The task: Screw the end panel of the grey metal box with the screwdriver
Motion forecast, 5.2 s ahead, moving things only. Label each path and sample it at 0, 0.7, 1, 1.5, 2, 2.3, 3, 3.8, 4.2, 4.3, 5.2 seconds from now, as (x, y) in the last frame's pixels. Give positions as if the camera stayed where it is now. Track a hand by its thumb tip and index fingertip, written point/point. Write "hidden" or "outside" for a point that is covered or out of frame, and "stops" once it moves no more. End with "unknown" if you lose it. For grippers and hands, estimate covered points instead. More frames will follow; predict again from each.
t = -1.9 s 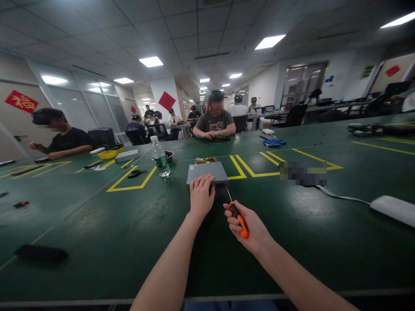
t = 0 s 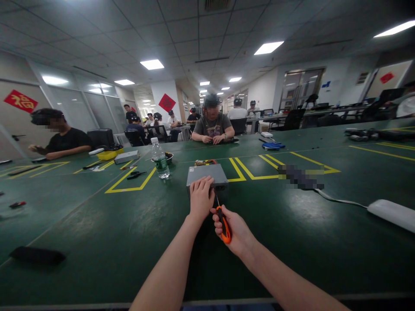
orange and black screwdriver: (222, 218) (225, 217) (224, 217) (224, 216) (224, 217) (224, 216) (224, 218) (225, 217) (235, 220) (236, 218) (237, 216)
right hand: (220, 206)/(216, 209) (220, 206)/(221, 210) (222, 206)/(218, 210) (222, 205)/(219, 209) (221, 206)/(219, 210) (221, 207)/(218, 210) (221, 206)/(220, 211) (224, 206)/(218, 211) (232, 209)/(226, 214) (233, 208)/(227, 213) (231, 207)/(233, 210)

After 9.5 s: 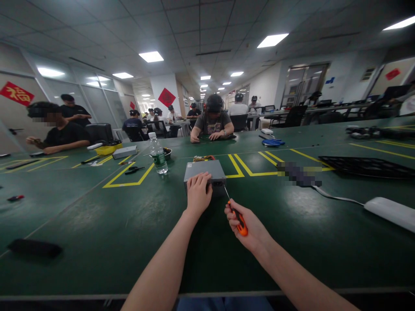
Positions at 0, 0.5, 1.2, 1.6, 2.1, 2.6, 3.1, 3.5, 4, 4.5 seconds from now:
orange and black screwdriver: (235, 210) (235, 210) (235, 211) (235, 211) (235, 211) (226, 214) (225, 212) (225, 212) (223, 213) (220, 213)
right hand: (230, 201)/(228, 205) (232, 201)/(227, 204) (230, 201)/(229, 205) (230, 201)/(230, 205) (230, 202)/(230, 205) (226, 203)/(219, 209) (223, 202)/(216, 207) (223, 202)/(217, 208) (218, 200)/(219, 206) (219, 202)/(213, 206)

